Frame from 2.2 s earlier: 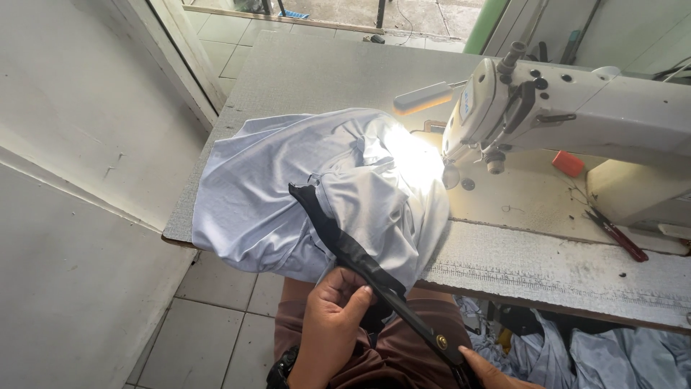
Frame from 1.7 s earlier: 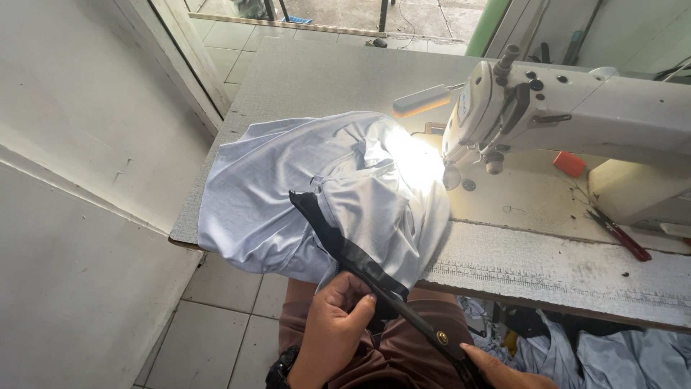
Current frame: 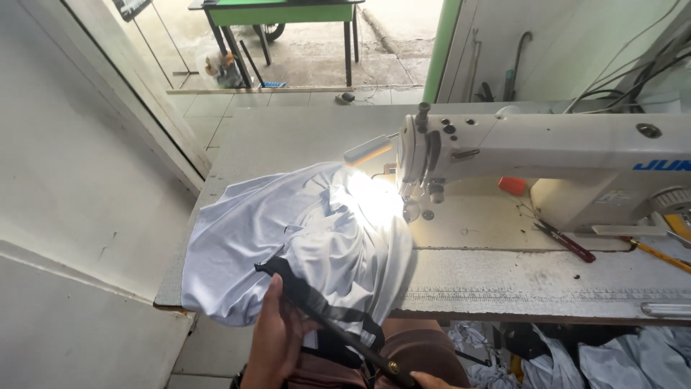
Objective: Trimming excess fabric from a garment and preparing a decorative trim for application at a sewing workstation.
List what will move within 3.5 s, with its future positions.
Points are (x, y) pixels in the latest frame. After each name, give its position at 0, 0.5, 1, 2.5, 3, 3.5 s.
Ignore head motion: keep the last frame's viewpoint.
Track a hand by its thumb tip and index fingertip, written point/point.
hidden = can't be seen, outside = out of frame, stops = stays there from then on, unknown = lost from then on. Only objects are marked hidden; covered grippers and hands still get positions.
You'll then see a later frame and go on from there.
light blue shirt with black collar: (300, 251) (297, 241) (294, 248) (283, 245) (286, 246) (266, 235)
large black tailor's scissors: hidden hidden (400, 357) (412, 347) (415, 344) (417, 341)
black fabric strip: (351, 316) (317, 326) hidden hidden hidden hidden
left hand: (276, 277)/(304, 261) (333, 234)/(317, 257) (345, 324)/(328, 293) (348, 320)/(333, 266) (293, 285)/(319, 284) (312, 221)/(304, 236)

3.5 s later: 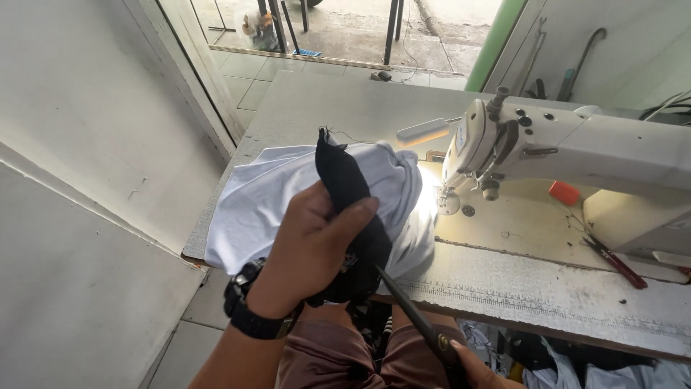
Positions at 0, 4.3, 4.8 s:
light blue shirt with black collar: (324, 211) (321, 225) (319, 225)
left hand: (375, 204)/(363, 218) (373, 292)/(376, 285) (351, 272)/(342, 249)

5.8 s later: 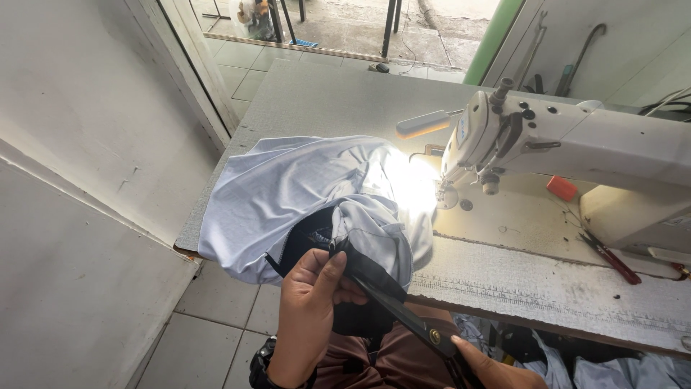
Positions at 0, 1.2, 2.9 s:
large black tailor's scissors: (434, 336) (433, 331) (424, 327)
left hand: (342, 254)/(344, 272) (333, 257)/(338, 284) (333, 275)/(334, 267)
right hand: outside/(454, 332) (449, 381)/(455, 327) (457, 373)/(440, 330)

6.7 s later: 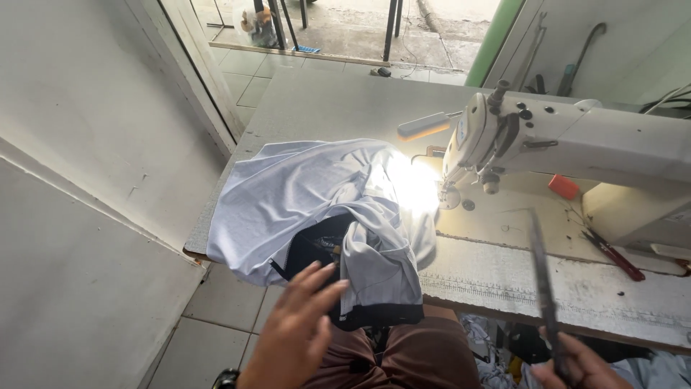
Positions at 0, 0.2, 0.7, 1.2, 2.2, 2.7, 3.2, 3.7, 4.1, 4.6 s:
light blue shirt with black collar: (324, 225) (326, 225) (330, 223) (337, 215) (327, 231) (318, 228) (320, 228) (324, 226) (319, 226) (319, 227)
large black tailor's scissors: (548, 311) (571, 309) (541, 248) (546, 233) (546, 233) (546, 233) (546, 233) (546, 233) (540, 231) (562, 265)
black fabric strip: hidden hidden hidden hidden hidden (493, 271) (514, 276) stops
left hand: (323, 319)/(343, 282) (359, 322)/(386, 303) (376, 308)/(383, 293) (418, 236)/(412, 237) (330, 163)/(334, 166) (317, 156)/(321, 159) (400, 257)/(399, 259) (397, 260)/(402, 270) (398, 272)/(397, 281) (391, 269)/(391, 276)
right hand: (543, 368)/(556, 327) (555, 361)/(581, 334) (528, 291)/(542, 246) (400, 291)/(400, 280) (455, 256)/(452, 249) (516, 287)/(518, 271) (421, 276)/(419, 259) (476, 277)/(475, 267) (550, 283)/(555, 253) (561, 316)/(575, 269)

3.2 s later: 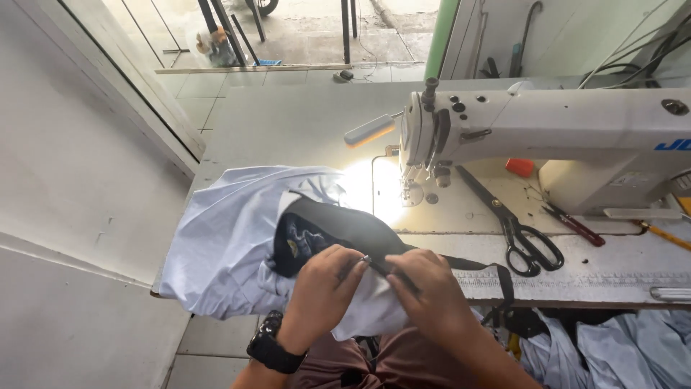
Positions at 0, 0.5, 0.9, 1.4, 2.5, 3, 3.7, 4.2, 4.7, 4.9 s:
large black tailor's scissors: (506, 216) (506, 216) (504, 211) (524, 242) (419, 326) (420, 330) (501, 273) (507, 187) stops
black fabric strip: (484, 267) (484, 267) (484, 267) (484, 267) (484, 267) (484, 267) (484, 267) (484, 267) (426, 297) (428, 313)
left hand: (364, 263)/(365, 264) (359, 267)/(367, 276) (360, 280)/(361, 289) (353, 278)/(355, 284) (365, 301)/(375, 304) (370, 299)/(380, 304) (364, 318)/(365, 318) (364, 323)/(359, 324) (367, 315)/(366, 309) (379, 322)/(382, 314)
right hand: (391, 277)/(387, 260) (444, 269)/(443, 258) (522, 259)/(523, 229) (532, 291)/(540, 243) (444, 365)/(436, 320) (432, 382)/(433, 326) (496, 322)/(500, 260) (498, 227)/(503, 193) (435, 308)/(440, 307) (426, 341)/(419, 308)

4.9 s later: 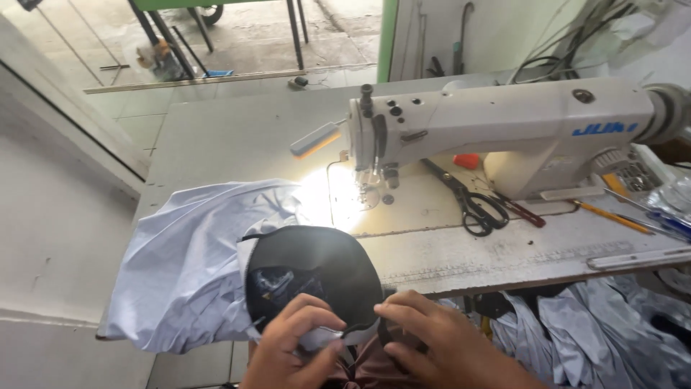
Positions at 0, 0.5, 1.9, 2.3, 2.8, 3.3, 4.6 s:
left hand: (342, 340)/(344, 330) (362, 356)/(337, 349) (358, 349)/(348, 345) (355, 357)/(344, 349) (343, 356)/(331, 353) (342, 353)/(335, 347) (323, 330)/(329, 320)
right hand: (392, 349)/(383, 317) (375, 326)/(358, 320) (361, 351)/(363, 348) (350, 366)/(356, 358) (350, 348)/(351, 332) (354, 343)/(360, 333) (367, 324)/(346, 285)

